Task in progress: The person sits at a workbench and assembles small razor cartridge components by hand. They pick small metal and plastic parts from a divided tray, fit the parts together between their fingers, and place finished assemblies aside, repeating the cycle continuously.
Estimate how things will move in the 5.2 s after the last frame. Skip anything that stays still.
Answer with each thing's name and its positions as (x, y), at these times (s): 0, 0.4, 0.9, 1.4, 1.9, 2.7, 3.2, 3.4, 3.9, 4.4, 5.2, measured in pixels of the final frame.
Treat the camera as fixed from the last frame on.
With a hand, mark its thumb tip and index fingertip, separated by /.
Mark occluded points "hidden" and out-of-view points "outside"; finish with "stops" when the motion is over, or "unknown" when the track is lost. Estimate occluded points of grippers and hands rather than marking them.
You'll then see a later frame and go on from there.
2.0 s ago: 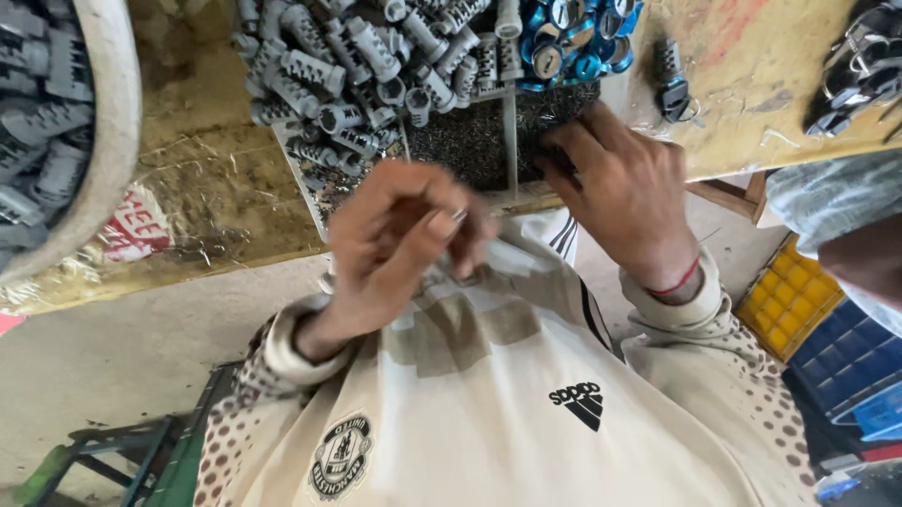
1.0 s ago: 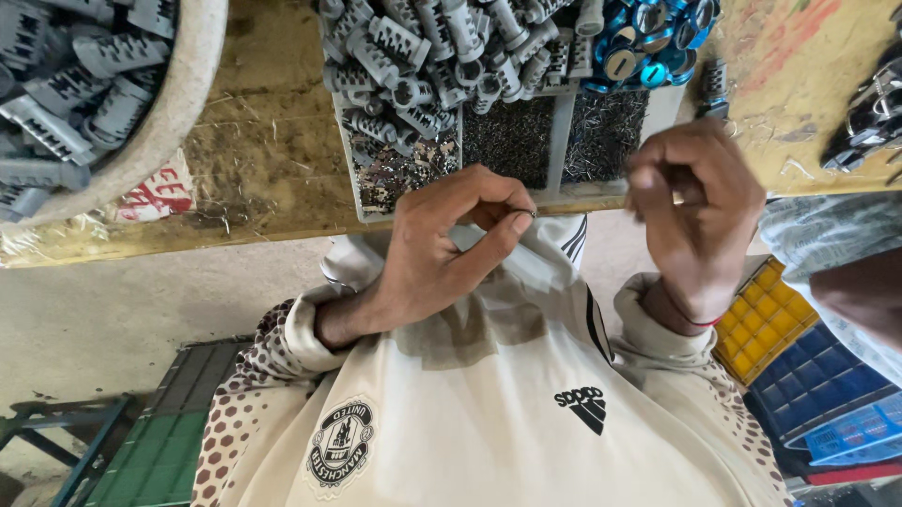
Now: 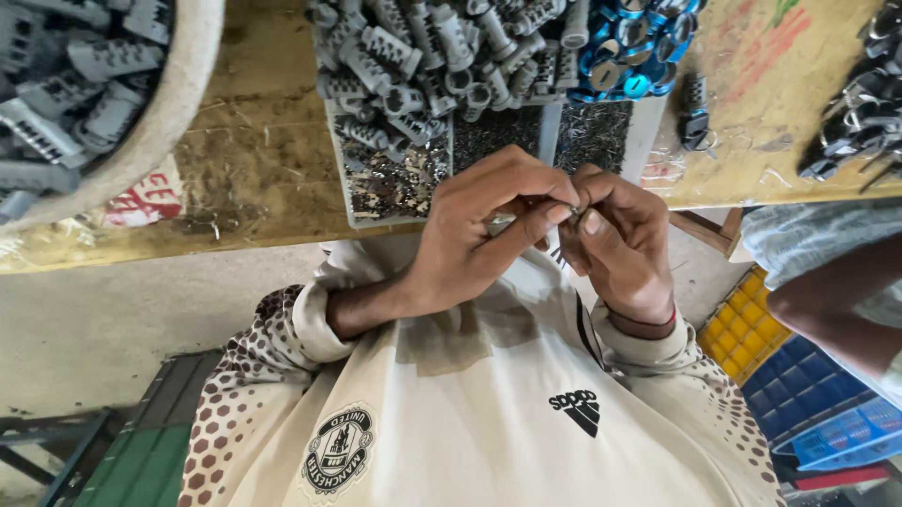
black keys on ring with lock cylinder: (695, 118) (695, 118) (695, 118) (695, 118) (695, 118) (695, 118) (695, 118) (695, 118) (695, 118) (695, 118) (762, 138)
grey slotted lock cylinder: hidden hidden hidden hidden (553, 201) (544, 214) (519, 212) (519, 207) (517, 195) (515, 211) (516, 233)
blue metal cap: hidden hidden hidden hidden hidden hidden hidden hidden (607, 164) (524, 207) (526, 235)
left hand: (557, 206)/(561, 198) (596, 201)/(603, 190) (583, 211)/(590, 208) (524, 227)/(531, 221) (509, 236)/(514, 229) (513, 229)/(502, 226) (511, 227)/(513, 204) (491, 207)/(508, 200) (500, 219)/(508, 211) (506, 227)/(501, 222) (528, 244)/(529, 215)
right hand: (590, 210)/(565, 212) (622, 189)/(621, 184) (617, 194)/(624, 169) (566, 40)/(550, 2) (549, 213)/(548, 186) (546, 200)/(536, 200) (513, 238)/(527, 192) (640, 116)/(655, 84) (618, 158)/(614, 137) (537, 210)/(552, 188) (711, 154)/(726, 134)

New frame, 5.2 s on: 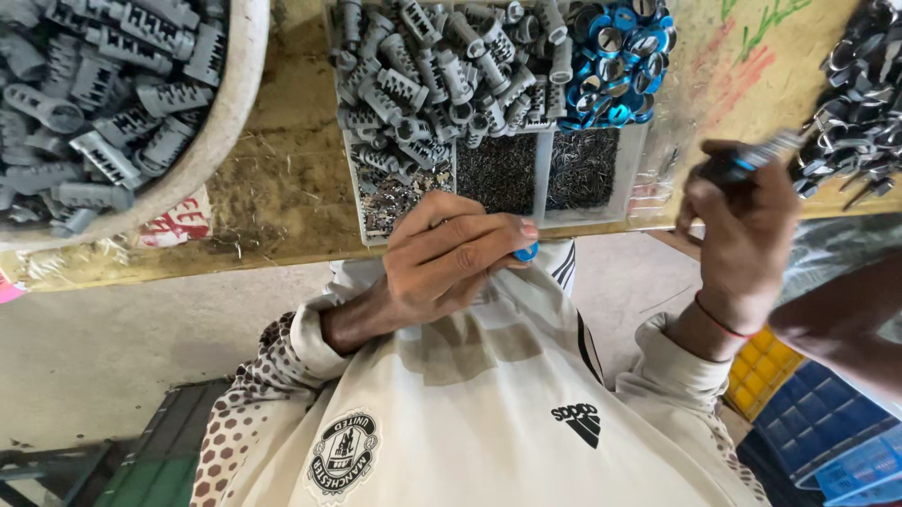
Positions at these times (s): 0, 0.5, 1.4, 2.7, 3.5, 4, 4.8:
black keys on ring with lock cylinder: (740, 161) (571, 269) (633, 297) hidden hidden hidden hidden
left hand: (528, 260)/(527, 232) (520, 247)/(521, 220) (463, 283)/(460, 261) (466, 228)/(470, 206) (499, 233)/(505, 211) (500, 245)/(510, 213) (494, 255)/(507, 240)
right hand: (696, 177)/(709, 158) (541, 253)/(605, 211) (629, 355)/(593, 284) (509, 198)/(511, 186) (531, 231)/(534, 220) (529, 242)/(535, 229) (592, 189)/(601, 180)

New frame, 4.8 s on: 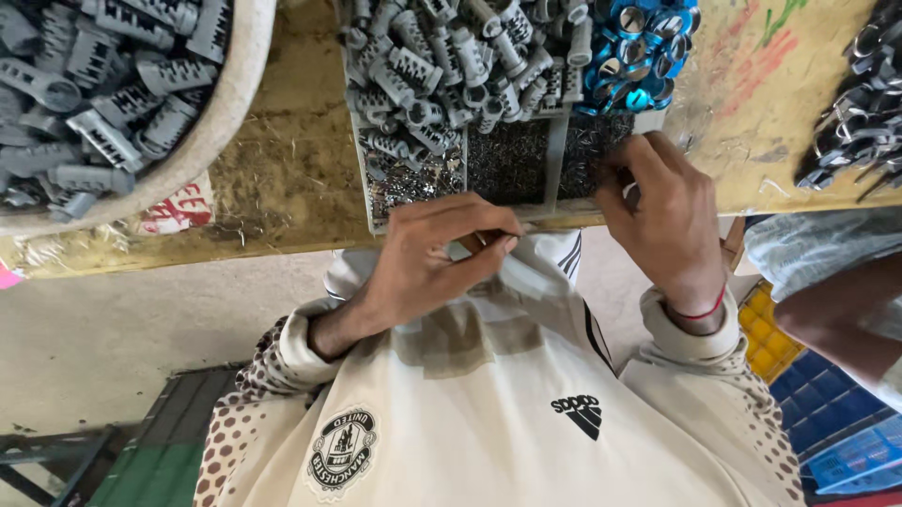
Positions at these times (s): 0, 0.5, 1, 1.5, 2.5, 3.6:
grey slotted lock cylinder: hidden hidden hidden hidden (543, 216) (525, 224)
left hand: (504, 244)/(517, 228) (523, 230)/(529, 216) (512, 244)/(520, 228) (511, 261)/(517, 253) (513, 247)/(504, 243) (521, 244)/(518, 211)
right hand: (604, 177)/(614, 168) (537, 228)/(555, 220) (531, 234)/(541, 231) (594, 42)/(621, 21) (554, 220)/(532, 220) (520, 230)/(527, 187)

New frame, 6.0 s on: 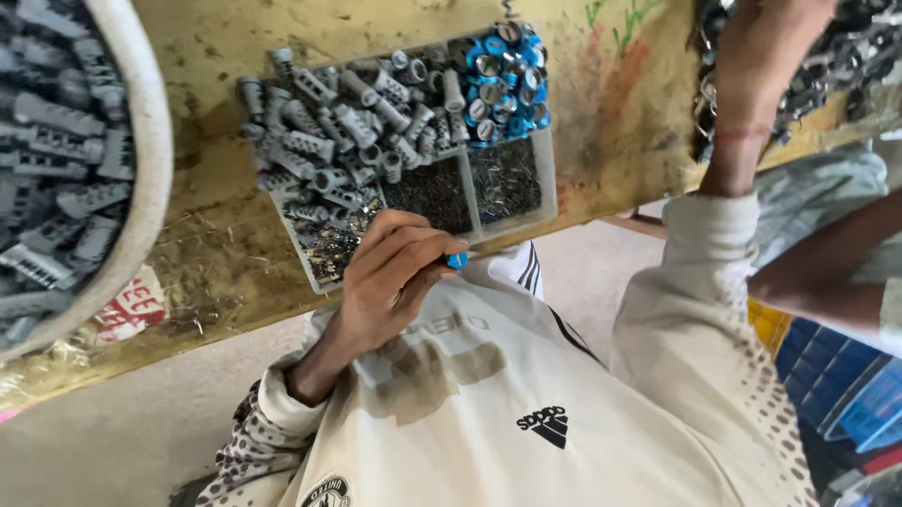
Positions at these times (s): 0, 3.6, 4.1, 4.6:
grey slotted lock cylinder: (445, 261) (569, 58) stops
blue metal cap: (457, 261) (568, 74) stops
left hand: (453, 271)/(456, 245) (415, 252)/(420, 238) (418, 251)/(424, 238) (419, 259)/(425, 245)

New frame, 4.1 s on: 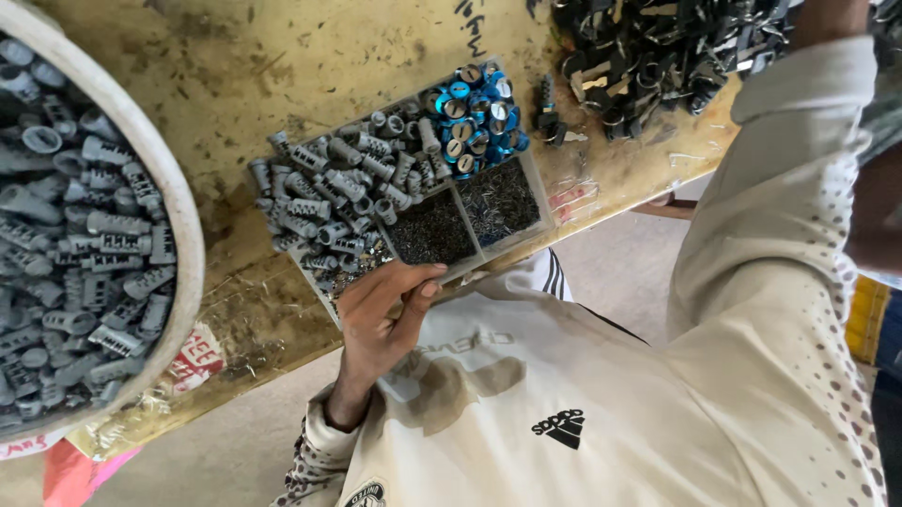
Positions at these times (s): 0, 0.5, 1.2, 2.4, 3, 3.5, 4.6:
left hand: (433, 280)/(436, 267) (434, 287)/(437, 274) (414, 300)/(415, 285) (384, 306)/(369, 294) (447, 284)/(444, 263) (442, 287)/(439, 274) (458, 287)/(460, 272)

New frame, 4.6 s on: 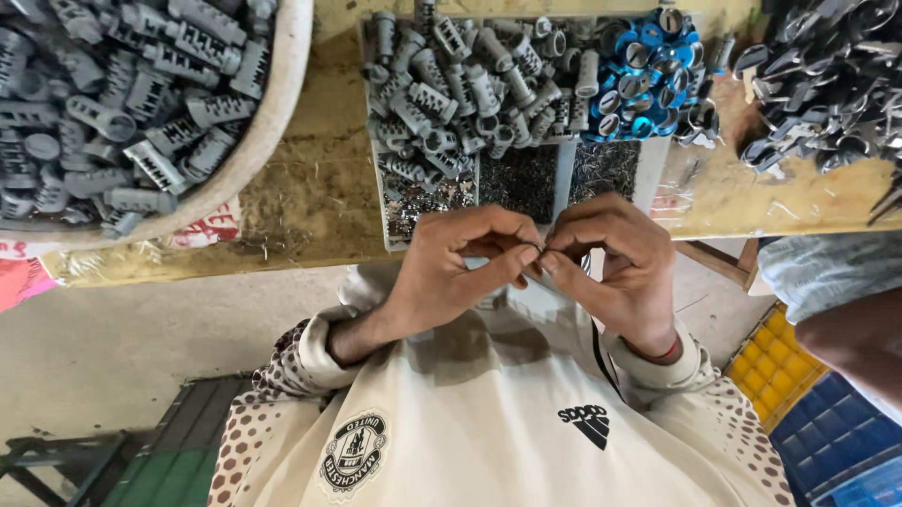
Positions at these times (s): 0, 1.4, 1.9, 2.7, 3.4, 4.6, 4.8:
grey slotted lock cylinder: hidden hidden hidden (575, 228) (532, 233) (537, 229) (546, 249)
blue metal cap: hidden hidden hidden hidden hidden (612, 207) (559, 259)
left hand: (524, 252)/(531, 238) (516, 257)/(519, 241) (512, 267)/(518, 254) (514, 275)/(522, 268) (513, 253)/(509, 249) (528, 250)/(533, 243) (529, 256)/(519, 259)
right hand: (547, 257)/(558, 243) (535, 263)/(540, 248) (527, 270)/(541, 254) (589, 224)/(587, 206) (549, 235)/(530, 229) (627, 196)/(640, 176) (577, 255)/(565, 240)

